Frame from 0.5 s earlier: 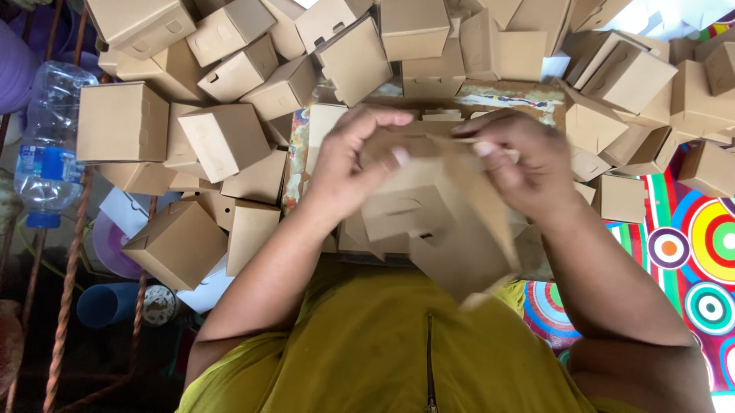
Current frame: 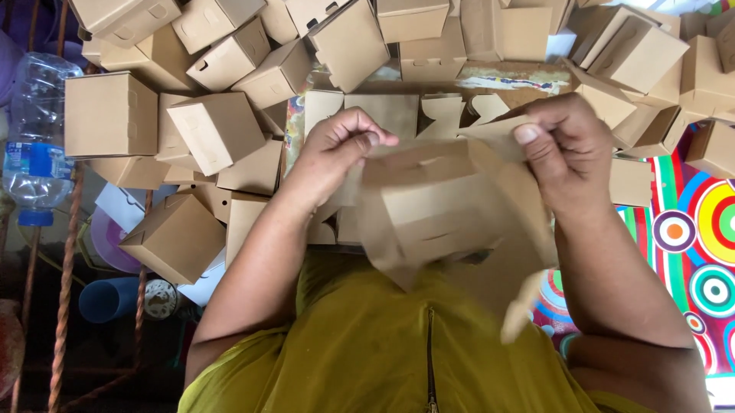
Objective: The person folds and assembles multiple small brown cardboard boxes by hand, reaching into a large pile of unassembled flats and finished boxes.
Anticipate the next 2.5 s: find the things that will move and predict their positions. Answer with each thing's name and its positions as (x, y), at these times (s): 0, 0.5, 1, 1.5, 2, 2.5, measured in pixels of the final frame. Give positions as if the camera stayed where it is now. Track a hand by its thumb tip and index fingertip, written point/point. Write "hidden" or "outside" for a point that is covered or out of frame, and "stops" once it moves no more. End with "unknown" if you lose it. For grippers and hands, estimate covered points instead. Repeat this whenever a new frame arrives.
partly folded brown cardboard box blank: (454, 212) (477, 187) (481, 173) (482, 180) (490, 177) (450, 216)
left hand: (379, 140)/(384, 142) (435, 263)/(441, 154) (426, 215)/(437, 160) (395, 145)/(413, 138) (358, 124)/(365, 124) (369, 174)/(388, 136)
right hand: (524, 125)/(530, 130) (539, 98)/(546, 109) (549, 83)/(558, 93) (579, 83)/(590, 93) (622, 71)/(621, 80) (546, 114)/(537, 127)

